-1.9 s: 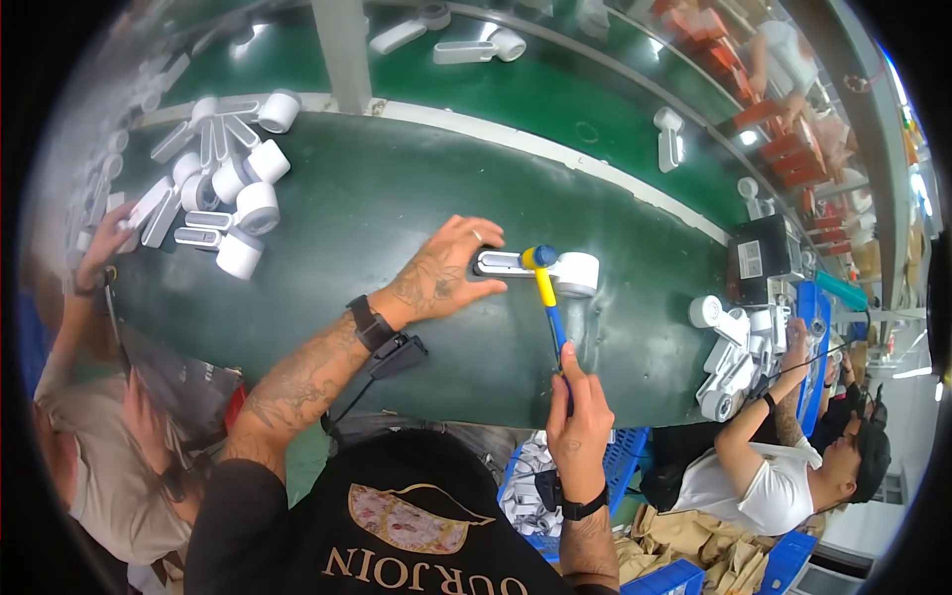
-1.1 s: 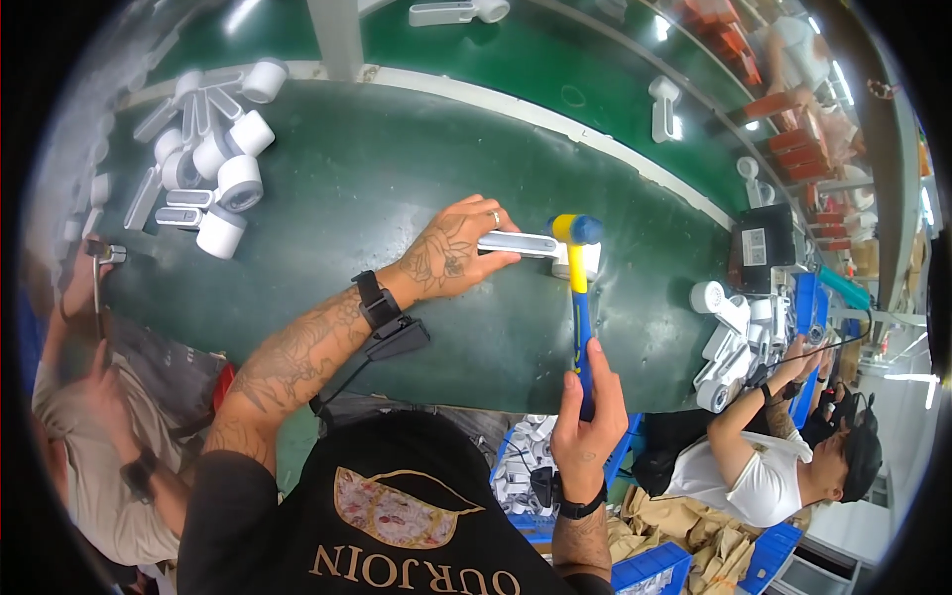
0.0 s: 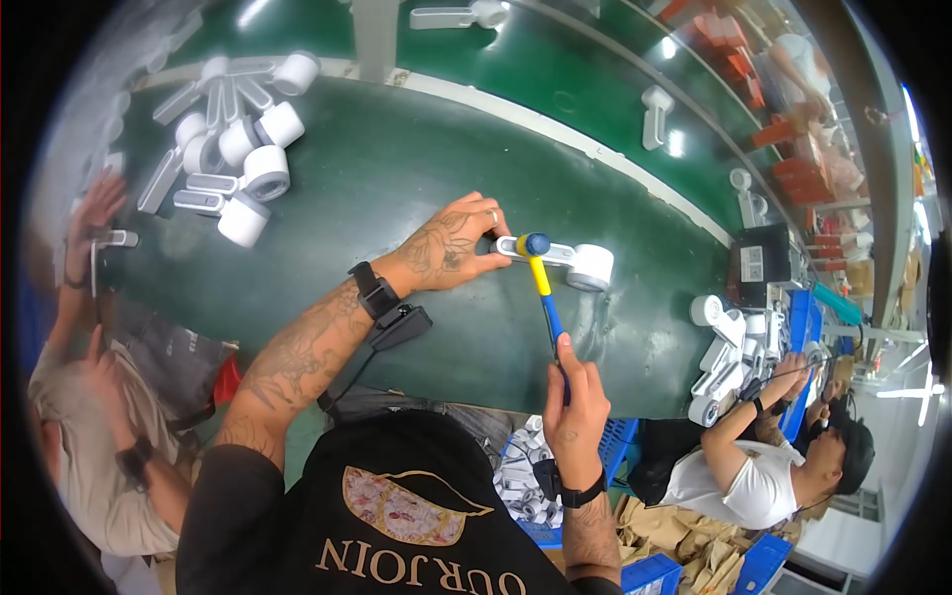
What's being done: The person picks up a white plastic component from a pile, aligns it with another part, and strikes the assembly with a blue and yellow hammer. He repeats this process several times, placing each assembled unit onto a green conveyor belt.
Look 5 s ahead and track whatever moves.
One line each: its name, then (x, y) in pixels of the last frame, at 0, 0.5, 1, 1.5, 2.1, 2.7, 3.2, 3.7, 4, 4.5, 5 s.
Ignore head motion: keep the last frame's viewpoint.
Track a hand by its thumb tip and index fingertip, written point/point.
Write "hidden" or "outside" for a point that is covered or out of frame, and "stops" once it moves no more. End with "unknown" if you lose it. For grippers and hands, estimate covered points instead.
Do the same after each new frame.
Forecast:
blue and yellow hammer: (546, 297) (578, 310) (574, 307) (550, 312) (616, 310) (610, 290) (575, 319) (564, 305) (547, 300) (591, 307) (596, 313)
white plastic handheld fan body: (558, 257) (539, 252) (538, 259) (557, 262) (525, 158) (474, 8) stops
white plastic handheld fan body: (654, 116) (654, 116) (654, 116) (654, 116) (654, 116) (569, 59) (563, 267) (551, 266) stops
left hand: (504, 262)/(498, 242) (495, 257)/(504, 232) (498, 267)/(511, 239) (520, 269)/(520, 246) (511, 177)/(493, 157) (566, 71)/(548, 54) (527, 273)/(537, 250) (513, 272)/(510, 250) (513, 272)/(510, 251) (512, 269)/(509, 250) (515, 271)/(523, 245)
right hand: (557, 371)/(565, 338) (578, 382)/(596, 355) (568, 379)/(587, 348) (551, 379)/(560, 346) (586, 367)/(612, 347) (573, 353)/(609, 333) (567, 390)/(590, 359) (569, 384)/(581, 347) (559, 378)/(566, 344) (582, 383)/(599, 352) (597, 387)/(612, 355)

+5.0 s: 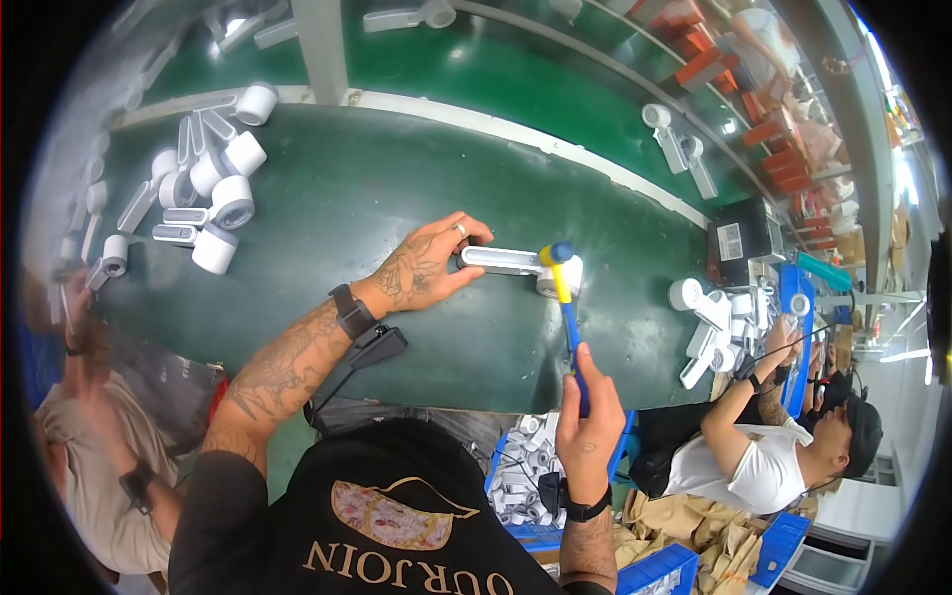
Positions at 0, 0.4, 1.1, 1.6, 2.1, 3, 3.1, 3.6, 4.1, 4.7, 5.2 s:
blue and yellow hammer: (567, 305) (538, 302) (572, 291) (578, 313) (600, 312) (538, 296) (507, 291) (504, 295) (590, 295) (513, 284) (581, 289)
white plastic handheld fan body: (522, 265) (507, 253) (503, 200) (487, 41) stops
white plastic handheld fan body: (663, 137) (663, 137) (663, 137) (644, 106) (587, 202) (515, 250) (516, 251) (520, 249) (517, 248) (507, 243) (494, 134)
left hand: (480, 271)/(486, 245) (476, 267)/(483, 244) (482, 212)/(475, 193) (659, 124)/(615, 119) (548, 217)/(552, 198) (464, 262)/(459, 244) (463, 263)/(458, 242) (467, 265)/(460, 244) (473, 262)/(486, 225) (469, 256)/(470, 235) (476, 148)/(459, 133)
right hand: (575, 380)/(587, 346) (544, 379)/(557, 343) (557, 361)/(575, 330) (552, 365)/(582, 344) (569, 367)/(596, 344) (539, 369)/(547, 336) (530, 366)/(534, 333) (530, 368)/(533, 335) (574, 376)/(591, 346) (529, 362)/(536, 326) (562, 354)/(582, 329)

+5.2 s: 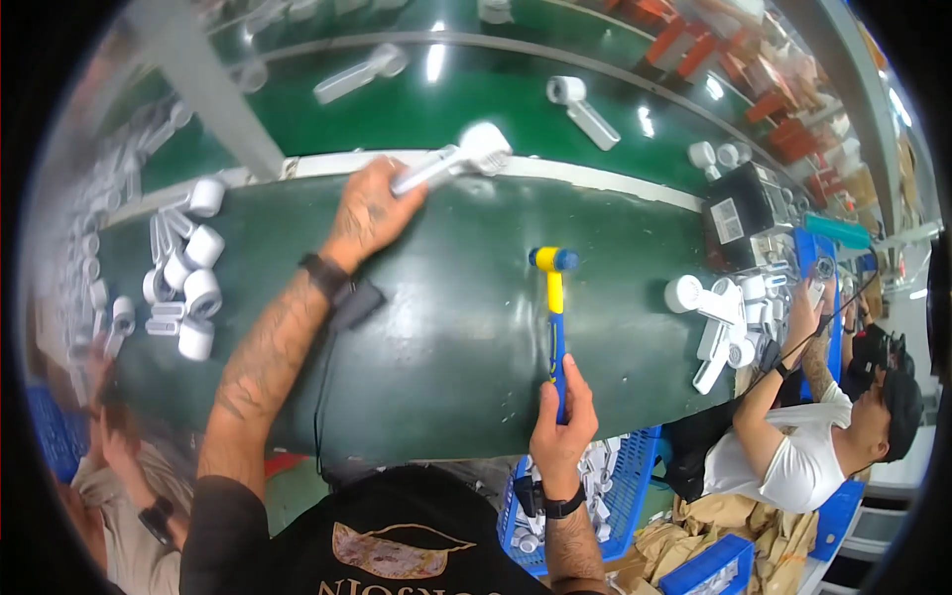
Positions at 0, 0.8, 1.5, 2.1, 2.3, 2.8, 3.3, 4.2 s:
blue and yellow hammer: (556, 314) (582, 333) (486, 347) (449, 350) (489, 351) (522, 351) (514, 346) (464, 362)
white plastic handheld fan body: (449, 161) (402, 56) stops
white plastic handheld fan body: (583, 112) (534, 236) (460, 309) (469, 308) (470, 306) (478, 302) (475, 314) (483, 289)
left hand: (418, 187)/(400, 175) (506, 244)/(503, 220) (423, 318)/(412, 297) (422, 326)/(409, 307) (424, 322)/(413, 304) (421, 320)/(410, 301) (421, 325)/(428, 301) (425, 324)/(418, 305)
right hand: (547, 387)/(564, 358) (557, 402)/(582, 373) (511, 423)/(506, 385) (496, 426)/(488, 393) (517, 424)/(513, 392) (547, 428)/(551, 397) (526, 427)/(537, 393) (494, 430)/(486, 400)

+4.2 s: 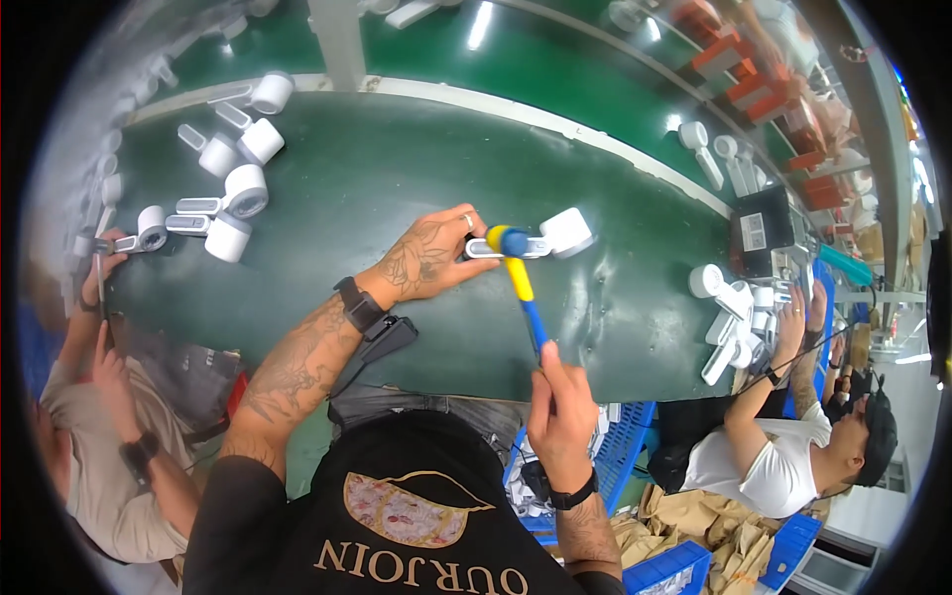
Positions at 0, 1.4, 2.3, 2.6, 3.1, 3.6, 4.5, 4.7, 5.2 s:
blue and yellow hammer: (527, 302) (598, 303) (585, 290) (578, 288) (532, 286) (533, 281) (621, 284) (579, 281) (549, 275)
white plastic handheld fan body: (534, 244) (401, 10) stops
white plastic handheld fan body: (702, 153) (682, 139) (549, 234) (547, 238) (551, 240) (552, 239) (548, 240) (538, 241) (537, 231)
left hand: (483, 263)/(480, 244) (674, 129)/(636, 98) (517, 256)/(508, 227) (519, 256)/(509, 236) (501, 254)/(493, 236) (502, 255)/(493, 235) (507, 250)/(511, 224) (498, 251)/(510, 226) (504, 247)/(499, 228)
right hand: (541, 373)/(546, 339) (573, 354)/(600, 333) (579, 367)/(600, 335) (576, 365)/(590, 330) (552, 363)/(554, 325) (554, 360)/(556, 322) (599, 365)/(613, 333) (582, 363)/(596, 329) (564, 357)/(571, 323)

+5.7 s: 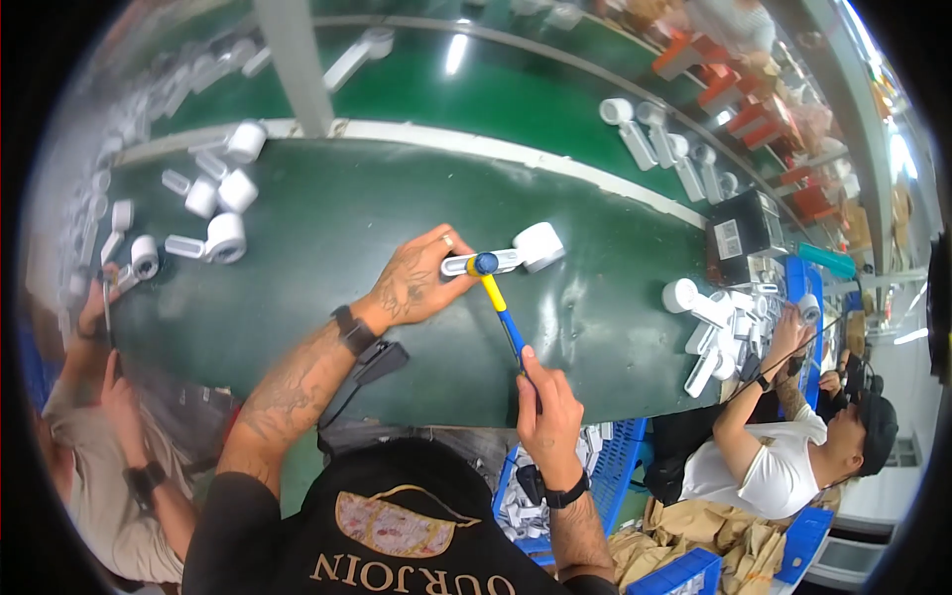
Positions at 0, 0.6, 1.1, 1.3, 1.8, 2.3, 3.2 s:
blue and yellow hammer: (503, 312) (577, 324) (581, 315) (552, 310) (533, 317) (516, 318) (538, 312)
white plastic handheld fan body: (506, 259) (447, 63) stops
white plastic handheld fan body: (628, 131) (628, 131) (588, 201) (538, 272) (513, 278) (512, 276) (497, 270)
left hand: (474, 275)/(465, 257) (629, 147)/(615, 119) (538, 206)/(561, 178) (491, 283)/(510, 239) (488, 288)/(479, 264) (475, 291)/(462, 271) (465, 283)/(467, 260)
right hand: (529, 380)/(534, 349) (551, 379)/(578, 355) (556, 377)/(581, 351) (552, 382)/(568, 352) (548, 388)/(553, 356) (530, 389)/(531, 357) (548, 391)/(559, 357)

